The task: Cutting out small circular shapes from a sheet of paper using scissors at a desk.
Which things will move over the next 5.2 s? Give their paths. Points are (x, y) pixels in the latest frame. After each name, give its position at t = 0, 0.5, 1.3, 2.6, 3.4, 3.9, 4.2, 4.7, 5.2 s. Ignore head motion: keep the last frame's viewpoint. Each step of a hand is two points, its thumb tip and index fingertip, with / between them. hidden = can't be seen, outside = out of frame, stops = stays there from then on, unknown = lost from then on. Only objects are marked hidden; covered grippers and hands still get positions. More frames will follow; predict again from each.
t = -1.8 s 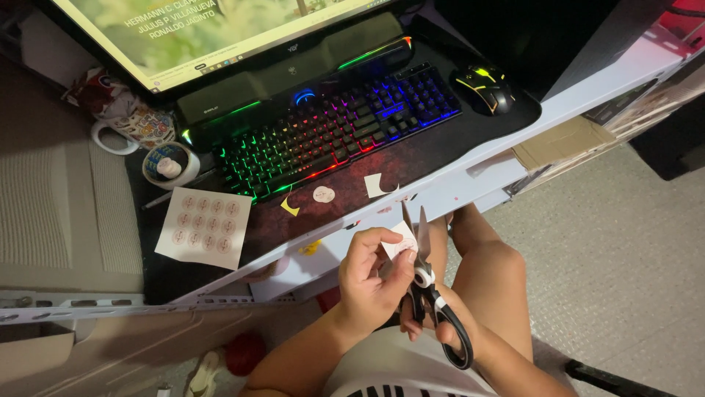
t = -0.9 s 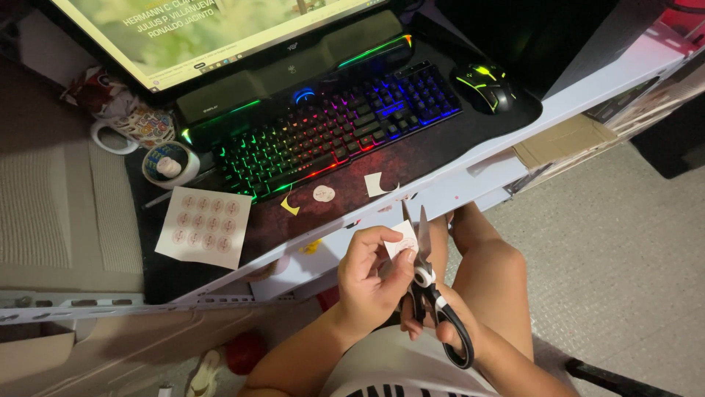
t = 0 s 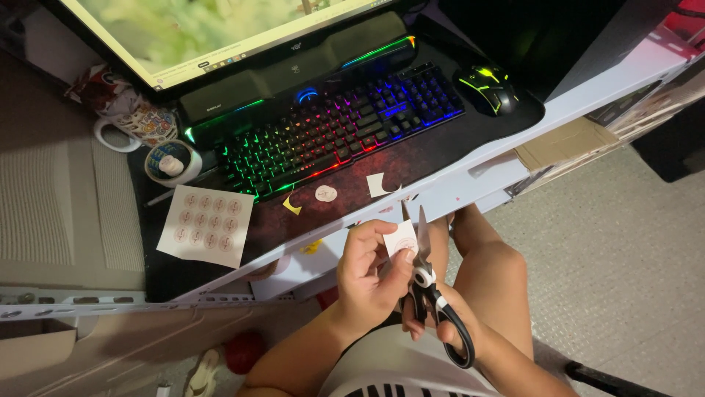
right hand: (447, 331)/(396, 279) (448, 334)/(395, 278) (447, 336)/(400, 299) (447, 335)/(396, 290) (447, 338)/(397, 295) stops

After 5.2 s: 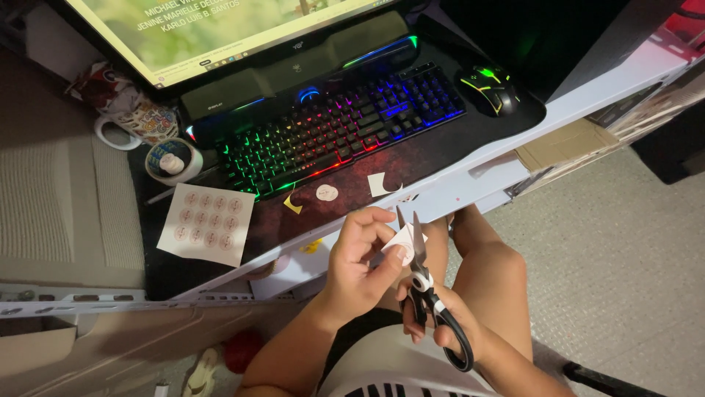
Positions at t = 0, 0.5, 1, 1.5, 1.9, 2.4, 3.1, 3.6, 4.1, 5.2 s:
left hand: (401, 249)/(390, 221) (402, 248)/(392, 218) (410, 250)/(404, 268) (410, 250)/(405, 270) (412, 252)/(403, 272) (412, 252)/(404, 272) (412, 251)/(393, 273) (412, 250)/(399, 273) (411, 252)/(400, 276) (410, 251)/(395, 278)

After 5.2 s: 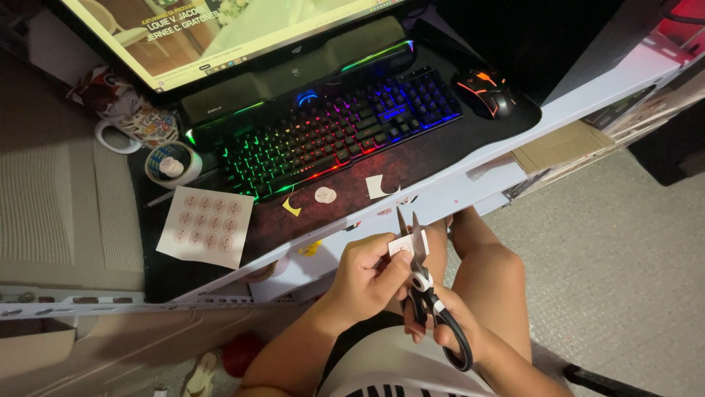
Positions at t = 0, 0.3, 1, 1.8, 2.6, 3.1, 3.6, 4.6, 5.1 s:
left hand: (407, 251)/(393, 278) (406, 251)/(397, 276) (405, 253)/(394, 277) (406, 252)/(397, 277) (405, 253)/(395, 279) (405, 251)/(397, 278) (407, 251)/(401, 277) (406, 251)/(408, 270) (407, 251)/(397, 280)

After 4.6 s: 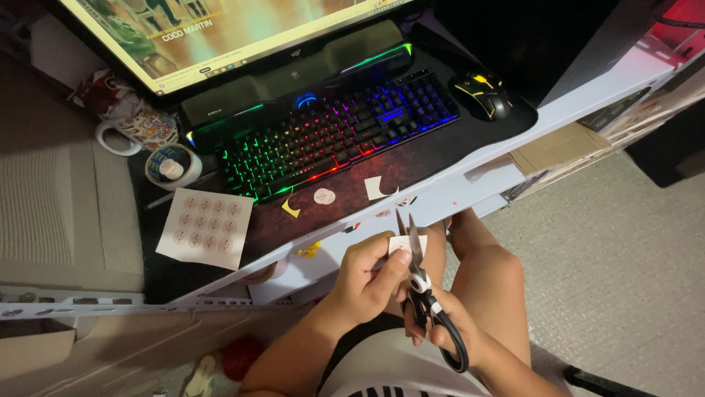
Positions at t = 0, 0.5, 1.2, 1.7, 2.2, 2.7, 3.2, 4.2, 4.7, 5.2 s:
left hand: (404, 252)/(406, 272) (405, 252)/(395, 282) (406, 249)/(394, 281) (407, 251)/(395, 277) (409, 253)/(402, 281) (408, 253)/(400, 282) (412, 254)/(401, 282) (412, 252)/(398, 282) (412, 253)/(400, 283) (410, 252)/(393, 282)

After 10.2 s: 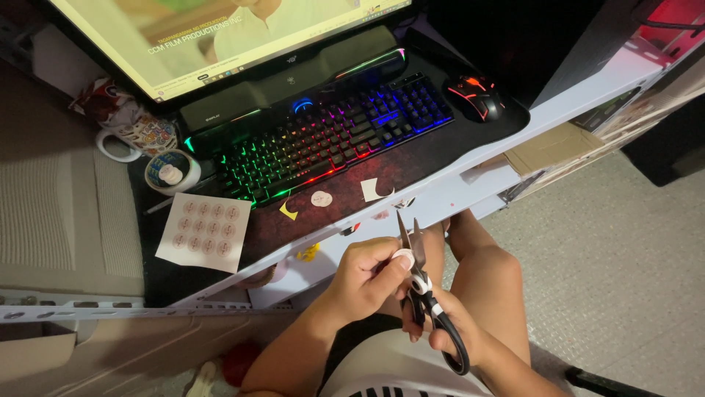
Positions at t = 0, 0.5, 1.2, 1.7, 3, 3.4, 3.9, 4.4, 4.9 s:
black-handled scissors: (421, 285) (420, 284) (419, 285) (419, 285) (417, 285) (415, 284) (438, 259) (429, 262) (425, 262)
small paper piece with round pink print: (403, 258) (401, 257) (400, 259) (401, 259) (396, 257) (394, 256) (354, 211) (316, 203) (314, 202)
left hand: (409, 256)/(391, 283) (404, 254)/(382, 279) (403, 255)/(382, 279) (405, 255)/(387, 278) (399, 252)/(382, 270) (396, 250)/(382, 268) (350, 214)/(361, 212) (312, 206)/(308, 217) (245, 222)/(215, 216)
right hand: (441, 340)/(397, 299) (439, 338)/(397, 301) (439, 339)/(398, 300) (441, 339)/(397, 299) (436, 338)/(398, 301) (433, 335)/(398, 301) (438, 296)/(409, 272) (424, 295)/(404, 275) (421, 296)/(401, 276)

